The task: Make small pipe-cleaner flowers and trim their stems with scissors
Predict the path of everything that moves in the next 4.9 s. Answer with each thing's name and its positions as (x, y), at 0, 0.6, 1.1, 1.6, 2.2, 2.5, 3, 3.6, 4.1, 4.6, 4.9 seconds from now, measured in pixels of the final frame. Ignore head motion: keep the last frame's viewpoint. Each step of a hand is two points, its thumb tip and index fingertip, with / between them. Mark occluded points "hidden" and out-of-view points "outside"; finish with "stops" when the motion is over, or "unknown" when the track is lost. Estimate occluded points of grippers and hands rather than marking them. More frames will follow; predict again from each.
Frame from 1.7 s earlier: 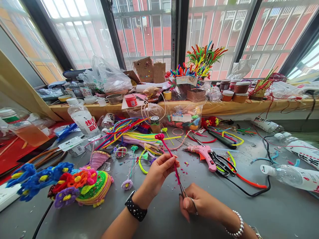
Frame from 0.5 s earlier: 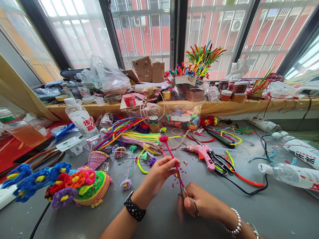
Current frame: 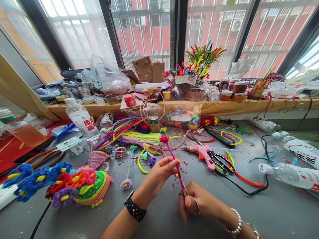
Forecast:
left hand: (178, 162)/(180, 163) (176, 160)/(177, 161) (177, 161)/(178, 162) (174, 158)/(177, 160) (171, 155)/(174, 154) (171, 156)/(174, 154) (173, 158)/(177, 155) (175, 160)/(179, 159) stops
right hand: (187, 199)/(183, 223) (185, 195)/(186, 223) (183, 199)/(189, 222) (176, 202)/(186, 217) (174, 200)/(188, 216) (177, 199)/(187, 222) (182, 198)/(182, 223) (181, 200)/(184, 225) (181, 195)/(186, 224) stops

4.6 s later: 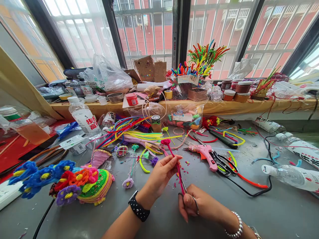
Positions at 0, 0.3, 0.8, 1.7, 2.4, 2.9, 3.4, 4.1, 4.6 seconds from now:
small metal scissors: (184, 191) (184, 190) (184, 190) (183, 192) (184, 189) (184, 189) (184, 188) (186, 186) (191, 183)
right hand: (184, 196)/(187, 224) (184, 196)/(188, 224) (185, 195)/(186, 224) (184, 200)/(185, 223) (183, 197)/(190, 220) (185, 197)/(187, 226) (182, 196)/(192, 222) (182, 192)/(193, 217) (178, 192)/(177, 199)

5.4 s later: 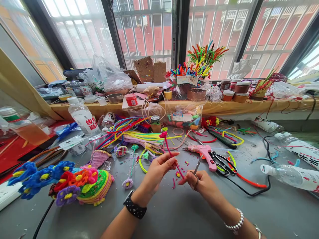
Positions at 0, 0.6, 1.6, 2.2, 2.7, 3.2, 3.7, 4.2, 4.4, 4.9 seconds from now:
small metal scissors: (195, 172) (192, 174) (185, 192) (185, 190) (186, 186) (185, 190) (185, 191) (185, 190) (185, 190) (185, 187)
right hand: (186, 172)/(179, 185) (184, 174)/(180, 196) (176, 205)/(192, 217) (174, 199)/(193, 211) (175, 194)/(195, 210) (179, 202)/(188, 211) (176, 204)/(192, 214) (175, 199)/(193, 215) (176, 198)/(194, 215) (179, 196)/(192, 215)

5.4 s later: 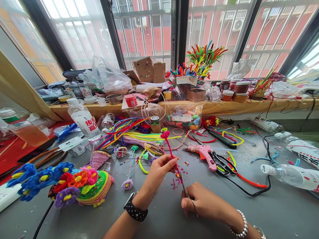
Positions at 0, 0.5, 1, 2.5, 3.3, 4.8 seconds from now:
left hand: (178, 160)/(179, 161) (180, 162)/(181, 163) (180, 162)/(181, 165) (178, 161)/(179, 171) (177, 160)/(181, 169) (176, 159)/(180, 167)
right hand: (181, 202)/(187, 215) (180, 204)/(188, 219) (180, 202)/(188, 218) (187, 210)/(194, 227) (186, 207)/(193, 231) (183, 201)/(196, 224)

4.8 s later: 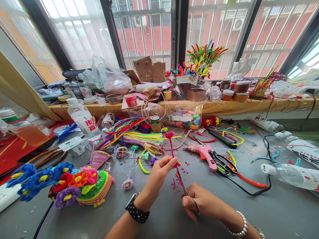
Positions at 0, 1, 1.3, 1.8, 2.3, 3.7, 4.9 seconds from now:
magenta pipe-cleaner flower: (172, 151) (175, 153) (175, 153) (171, 150) (173, 151) (165, 149) (168, 148)
small metal scissors: (185, 191) (185, 191) (184, 190) (186, 190) (198, 175) (190, 172) (184, 190)
left hand: (177, 158)/(180, 167) (180, 162)/(183, 171) (179, 162)/(183, 169) (175, 159)/(180, 165) (178, 160)/(181, 166) (175, 158)/(178, 161) (175, 158)/(179, 158)
right hand: (184, 201)/(196, 224) (185, 203)/(191, 223) (183, 202)/(195, 223) (180, 197)/(196, 220) (180, 182)/(182, 192) (188, 176)/(188, 200) (187, 202)/(189, 223)

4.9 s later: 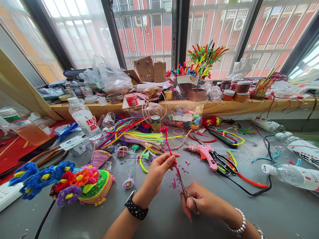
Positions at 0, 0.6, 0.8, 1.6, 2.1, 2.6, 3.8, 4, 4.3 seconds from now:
small metal scissors: (184, 190) (186, 180) (184, 186) (184, 190) (183, 190) (182, 188) (184, 186) (184, 186) (182, 188)
right hand: (187, 201)/(189, 222) (190, 189)/(188, 217) (191, 198)/(188, 223) (187, 201)/(191, 220) (188, 199)/(188, 224) (181, 197)/(190, 221) (185, 194)/(184, 219) (185, 194)/(184, 219) (183, 198)/(185, 219)

